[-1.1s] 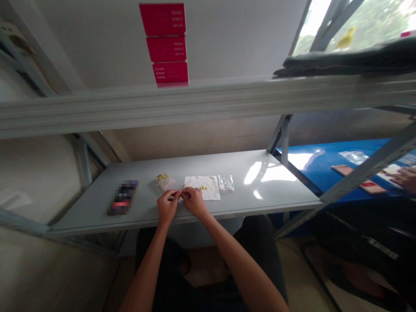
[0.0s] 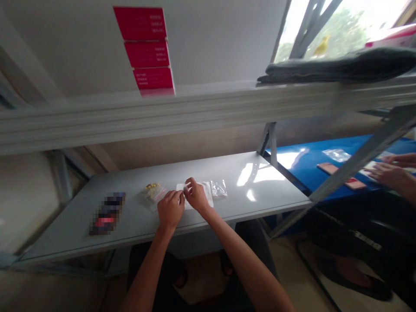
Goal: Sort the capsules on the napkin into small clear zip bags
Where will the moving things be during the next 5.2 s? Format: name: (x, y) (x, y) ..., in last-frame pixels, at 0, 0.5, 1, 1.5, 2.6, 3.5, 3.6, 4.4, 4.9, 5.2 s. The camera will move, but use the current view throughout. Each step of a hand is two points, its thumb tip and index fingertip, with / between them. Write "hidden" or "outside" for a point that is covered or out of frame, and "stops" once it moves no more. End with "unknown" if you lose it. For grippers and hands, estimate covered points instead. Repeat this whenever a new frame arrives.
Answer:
small clear zip bag: (184, 192) (185, 188) (187, 189) (187, 191) (197, 190) (227, 187) (227, 188) hidden hidden hidden
small clear zip bag: hidden hidden hidden hidden hidden hidden hidden (127, 188) (172, 200) (173, 204)
left hand: (182, 194)/(186, 194) (179, 186)/(178, 184) (177, 186)/(178, 185) (179, 188)/(176, 183) (184, 194)/(185, 188) (158, 196)/(160, 193) (157, 195)/(159, 193) (129, 191)/(129, 190) (174, 202)/(176, 202) (172, 200)/(172, 199)
right hand: (186, 189)/(184, 184) (190, 183)/(186, 181) (199, 186)/(193, 184) (197, 188)/(195, 190) (205, 182)/(205, 182) (235, 182)/(234, 183) (235, 183)/(233, 183) (232, 185)/(230, 186) (171, 196)/(172, 201) (174, 198)/(176, 202)

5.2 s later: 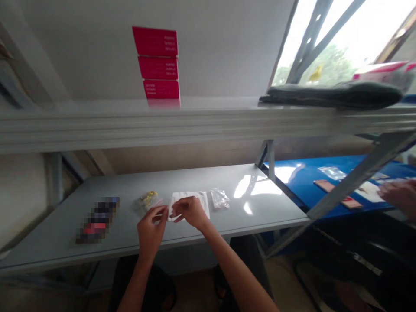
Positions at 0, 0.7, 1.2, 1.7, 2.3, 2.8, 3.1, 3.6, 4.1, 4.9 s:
small clear zip bag: (170, 213) (163, 219) (166, 216) (170, 211) (184, 190) (181, 200) (180, 197) (183, 200) (184, 200) (218, 195)
left hand: (169, 209)/(169, 207) (165, 212)/(165, 215) (165, 215)/(164, 220) (169, 216)/(167, 220) (174, 223)/(178, 218) (172, 197)/(172, 196) (173, 195)/(175, 194) (174, 196)/(172, 188) (176, 200)/(175, 191) (177, 214)/(182, 205)
right hand: (172, 207)/(173, 211) (168, 217)/(165, 221) (171, 214)/(170, 217) (174, 210)/(169, 209) (195, 193)/(192, 190) (190, 199)/(187, 195) (191, 197)/(189, 195) (190, 198)/(190, 200) (192, 199)/(190, 199) (214, 191)/(216, 185)

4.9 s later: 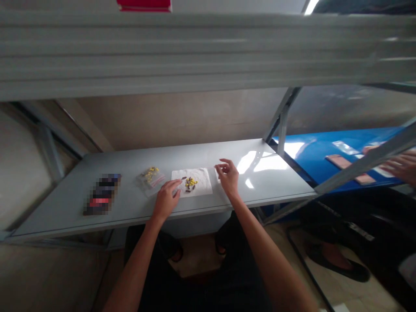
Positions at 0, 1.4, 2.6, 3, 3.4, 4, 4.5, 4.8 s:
small clear zip bag: hidden (134, 175) (165, 193) (162, 194) (162, 195) (167, 194) (168, 194) (170, 191)
left hand: (178, 190)/(183, 181) (131, 178)/(132, 176) (165, 191)/(166, 187) (163, 189)/(164, 189) (163, 190)/(164, 190) (164, 193)/(165, 197) (165, 194)/(164, 199) (167, 190)/(165, 195)
right hand: (217, 167)/(219, 162) (230, 179)/(223, 177) (169, 188)/(166, 191) (165, 191)/(163, 194) (168, 191)/(164, 196) (171, 191)/(171, 194) (173, 191)/(172, 194) (173, 188)/(172, 191)

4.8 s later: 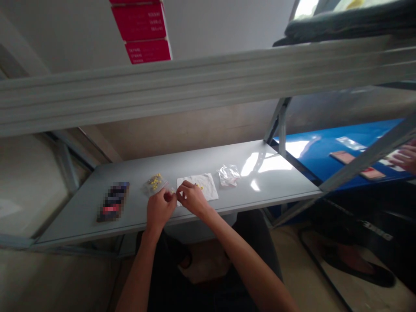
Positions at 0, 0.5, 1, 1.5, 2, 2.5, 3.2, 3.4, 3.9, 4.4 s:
small clear zip bag: (176, 196) (176, 193) (177, 189) (177, 186) (180, 185) (184, 182) (188, 179) (188, 182) stops
left hand: (173, 195)/(171, 199) (172, 193)/(174, 196) (174, 187)/(175, 189) (171, 188)/(172, 185) (177, 185)/(177, 180) (181, 181)/(179, 180) (180, 178)/(179, 178) (181, 179)/(181, 179) (179, 180)/(179, 177) (182, 183)/(183, 180)
right hand: (179, 192)/(177, 195) (179, 191)/(176, 184) (178, 193)/(172, 183) (181, 188)/(176, 182) (179, 182)/(178, 185) (186, 182)/(180, 177) (200, 179)/(194, 173) (198, 179)/(195, 175) (197, 182)/(196, 182) (198, 181)/(197, 183)

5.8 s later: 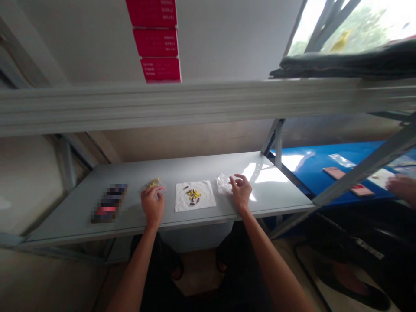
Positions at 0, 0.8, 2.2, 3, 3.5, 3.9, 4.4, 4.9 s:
small clear zip bag: hidden (152, 191) (164, 197) (162, 198) (162, 198) (162, 200) (165, 198) (164, 202)
left hand: (160, 194)/(164, 189) (156, 192)/(156, 191) (164, 194)/(166, 192) (162, 195)/(164, 194) (161, 196)/(162, 195) (162, 196)/(162, 198) (163, 199)/(166, 204) (163, 202)/(165, 208)
right hand: (231, 177)/(233, 177) (239, 185)/(236, 179) (168, 194)/(166, 197) (167, 195)/(165, 197) (165, 198)/(164, 198) (167, 197)/(164, 200) (169, 197)/(167, 200) (168, 199)/(165, 196)

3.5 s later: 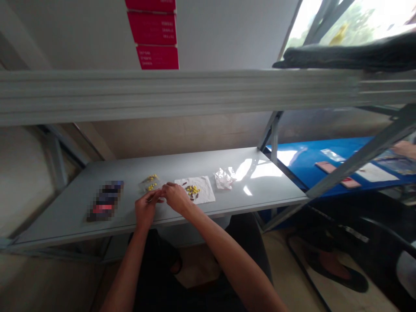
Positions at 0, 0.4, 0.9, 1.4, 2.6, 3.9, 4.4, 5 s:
small clear zip bag: (161, 194) (161, 196) (164, 194) (163, 197) (186, 183) (185, 185) (186, 185) (204, 176)
left hand: (160, 192)/(161, 191) (161, 192)/(161, 194) (162, 195)/(165, 200) (163, 198)/(164, 204) (180, 181)/(177, 181) (179, 182)/(177, 181) (181, 183)/(180, 182) (176, 188)/(178, 186)
right hand: (164, 194)/(163, 194) (166, 193)/(163, 196) (169, 193)/(166, 196) (167, 195)/(164, 192) (194, 178)/(192, 177) (193, 182)/(192, 184) (193, 183)/(192, 185) (207, 174)/(206, 174)

